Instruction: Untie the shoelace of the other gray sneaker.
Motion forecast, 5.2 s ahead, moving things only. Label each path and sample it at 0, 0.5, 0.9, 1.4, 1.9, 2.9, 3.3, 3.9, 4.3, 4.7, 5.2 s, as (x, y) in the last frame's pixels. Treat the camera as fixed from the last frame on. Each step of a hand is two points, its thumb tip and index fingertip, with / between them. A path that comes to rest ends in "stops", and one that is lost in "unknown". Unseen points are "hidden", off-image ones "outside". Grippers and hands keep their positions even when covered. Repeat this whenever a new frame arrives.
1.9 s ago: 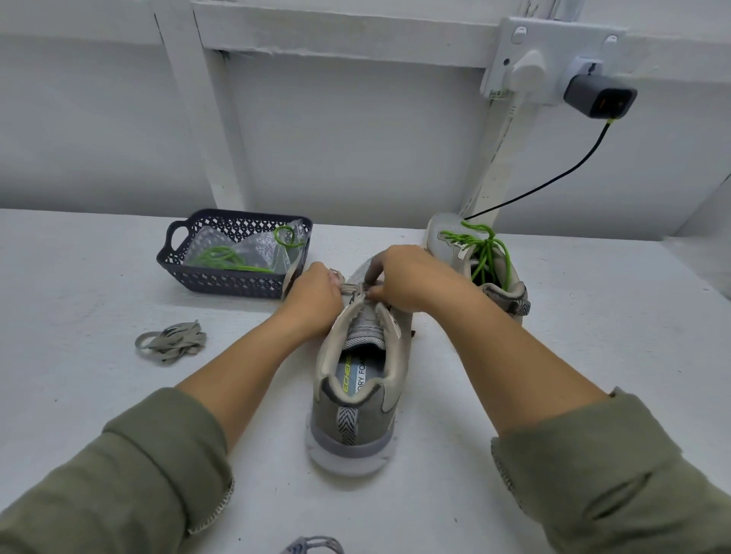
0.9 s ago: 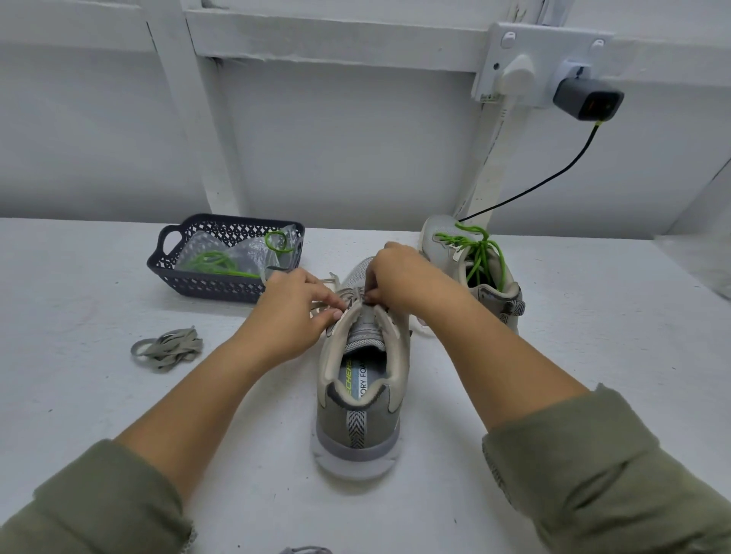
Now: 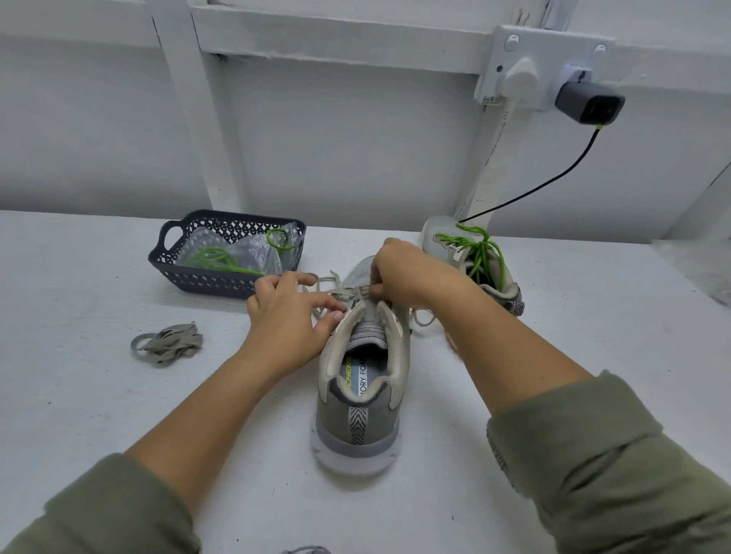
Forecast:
gray shoelace: (354, 294) (356, 293) (358, 293) (367, 292) (366, 291) (357, 264) (370, 255) (351, 285) (346, 260) (344, 265) (330, 274)
left hand: (342, 307)/(344, 306) (342, 309)/(346, 308) (341, 310)/(346, 307) (341, 310)/(346, 310) (343, 313)/(344, 317) (348, 244)/(350, 251) (381, 302)/(356, 266) (301, 265)/(318, 270) (329, 251)/(339, 271) (346, 283)/(352, 278) (325, 266)/(333, 275)
right hand: (374, 284)/(383, 280) (380, 274)/(381, 266) (384, 277)/(380, 278) (413, 257)/(404, 256) (412, 264)/(408, 274) (359, 258)/(355, 264) (359, 186)/(358, 190) (363, 297)/(391, 277) (374, 275)/(370, 265) (362, 274)/(358, 277) (383, 258)/(371, 259)

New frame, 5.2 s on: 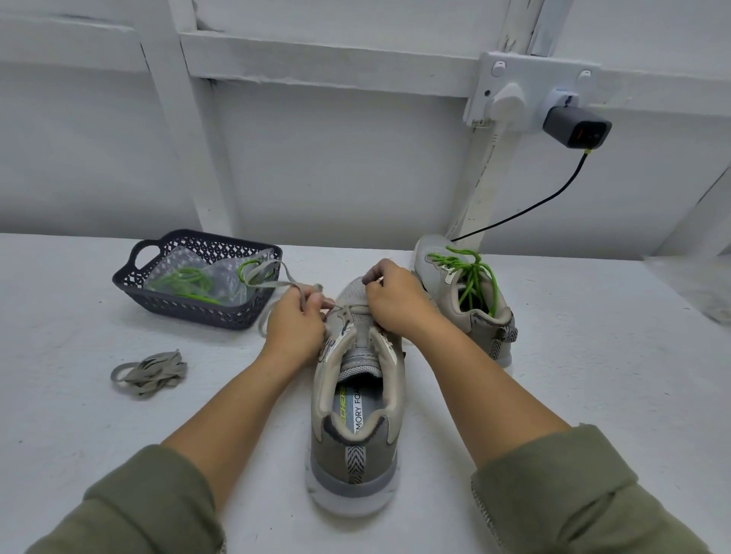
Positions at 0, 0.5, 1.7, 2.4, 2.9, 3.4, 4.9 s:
left hand: (315, 290)/(323, 298) (340, 298)/(341, 304) (340, 309)/(345, 305) (325, 302)/(329, 311) (326, 300)/(329, 307) (325, 302)/(331, 307) (315, 298)/(323, 300)
right hand: (373, 282)/(362, 283) (367, 304)/(365, 292) (366, 311)/(375, 293) (360, 319)/(370, 290) (396, 304)/(391, 310) (380, 298)/(388, 311) (369, 298)/(368, 282)

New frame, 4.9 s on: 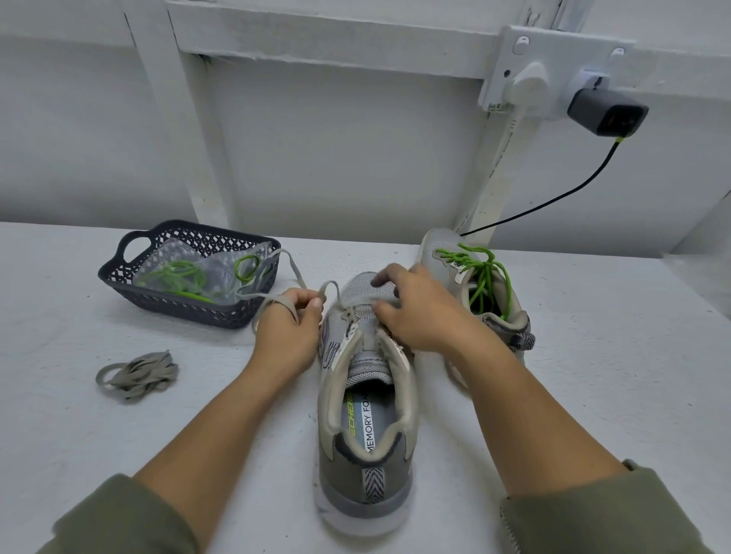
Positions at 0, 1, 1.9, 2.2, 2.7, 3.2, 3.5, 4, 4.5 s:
gray shoelace: (311, 296) (305, 315) (291, 320) (297, 347) (365, 310) (375, 296) (337, 257) stops
left hand: (315, 297)/(324, 299) (324, 311)/(267, 340) (337, 311)/(327, 298) (323, 261)/(332, 275) (366, 311)/(368, 325) (378, 298)/(385, 326) (325, 247)/(343, 254) (324, 273)/(353, 260) (351, 277)/(380, 263)
right hand: (373, 298)/(372, 280) (371, 291)/(352, 281) (382, 288)/(358, 286) (381, 291)/(356, 288) (392, 259)/(400, 275) (369, 263)/(390, 295) (357, 265)/(358, 303) (360, 266)/(364, 304) (362, 252)/(366, 293)

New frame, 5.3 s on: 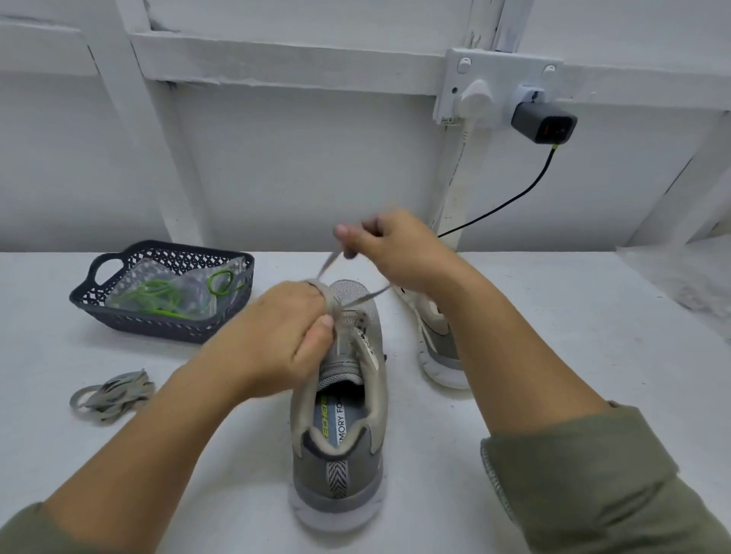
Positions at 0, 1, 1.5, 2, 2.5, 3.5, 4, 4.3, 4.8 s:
gray shoelace: (327, 295) (318, 305) (316, 298) (337, 302) (339, 303) (310, 304) (190, 387) (185, 405) (180, 410)
left hand: (333, 319)/(330, 332) (309, 295)/(326, 343) (306, 278)/(313, 316) (332, 274)/(327, 324) (321, 281)/(326, 325) (297, 311)/(303, 325) (173, 401)/(172, 406) (160, 453)/(159, 444) (135, 423)/(153, 408)
right hand: (332, 224)/(347, 260) (323, 253)/(340, 276) (334, 264)/(342, 285) (340, 267)/(344, 288) (351, 271)/(356, 289) (324, 283)/(311, 285) (202, 381)/(198, 366) (202, 410)/(195, 395) (200, 382)/(205, 368)

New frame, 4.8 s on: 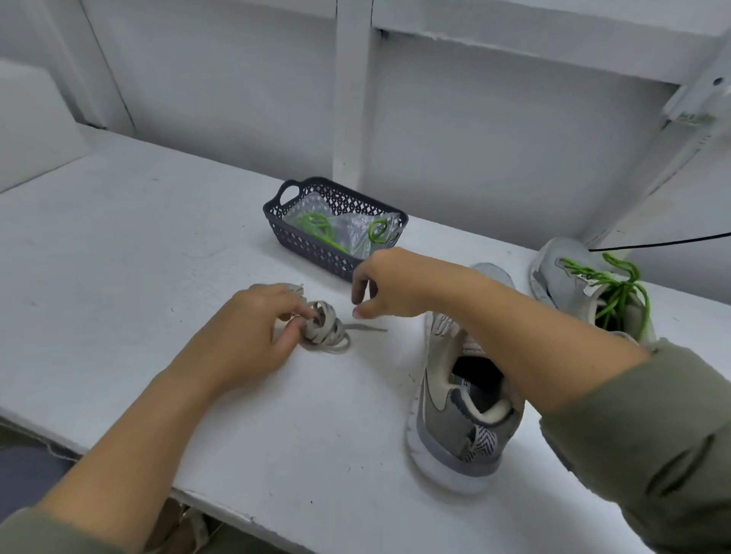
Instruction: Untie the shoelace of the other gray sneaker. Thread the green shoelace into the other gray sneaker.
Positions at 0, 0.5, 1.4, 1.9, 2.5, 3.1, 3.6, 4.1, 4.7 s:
gray shoelace: (323, 327) (476, 325) stops
green shoelace: (318, 226) (318, 226) (346, 233) (414, 180) (475, 228) (461, 225) (446, 222) (477, 236) (520, 264)
clear plastic bag: (339, 228) (354, 223) (375, 221) (450, 166) (496, 230) (493, 226) (478, 214) (507, 236) (421, 201)
dark perforated plastic basket: (333, 231) (333, 231) (370, 226) (398, 226) stops
left hand: (296, 323)/(311, 317) (328, 237)/(328, 235) (361, 232)/(356, 214) (394, 137)/(348, 133) (429, 186)/(437, 206) (410, 175)/(428, 190) (405, 169)/(430, 177) (459, 192)/(480, 203) (387, 137)/(386, 146)
right hand: (351, 310)/(354, 300) (395, 248)/(382, 240) (400, 204)/(411, 215) (522, 168)/(521, 172) (691, 242)/(672, 253) (570, 239)/(529, 272) (558, 236)/(542, 229) (499, 252)/(494, 213) (568, 254)/(577, 266)

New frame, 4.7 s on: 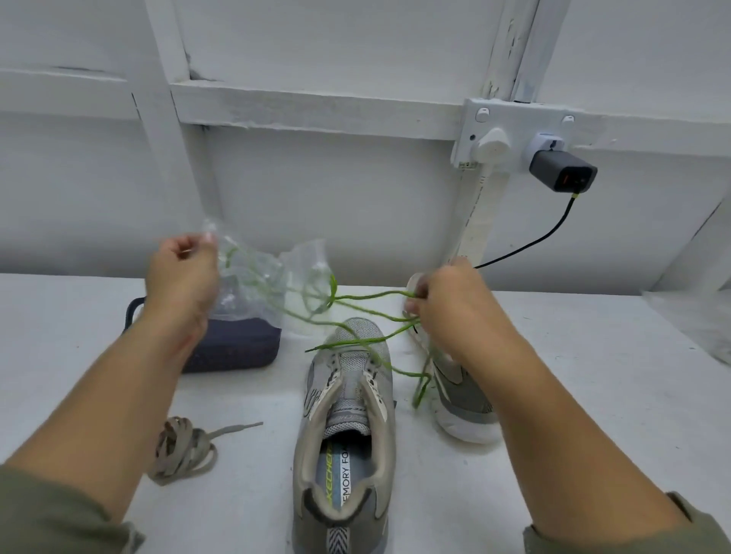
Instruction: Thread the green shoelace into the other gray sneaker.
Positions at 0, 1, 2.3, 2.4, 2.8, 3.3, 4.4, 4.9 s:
green shoelace: (371, 318) (407, 369) (419, 419) (420, 418) (423, 410) (425, 425) (418, 441) (421, 433)
clear plastic bag: (265, 280) (227, 295) (209, 325) stops
left hand: (209, 228)/(211, 235) (158, 265)/(155, 267) (309, 325)/(307, 316) (309, 326)/(308, 318) (330, 340)/(333, 344) (374, 352)/(355, 365) (366, 367)/(370, 361) (360, 353)/(361, 355)
right hand: (407, 298)/(419, 306) (427, 301)/(415, 305) (397, 316)/(389, 317) (399, 318)/(391, 319) (393, 310)/(394, 315) (416, 374)/(402, 359) (389, 350)/(382, 351) (383, 341)/(377, 327)

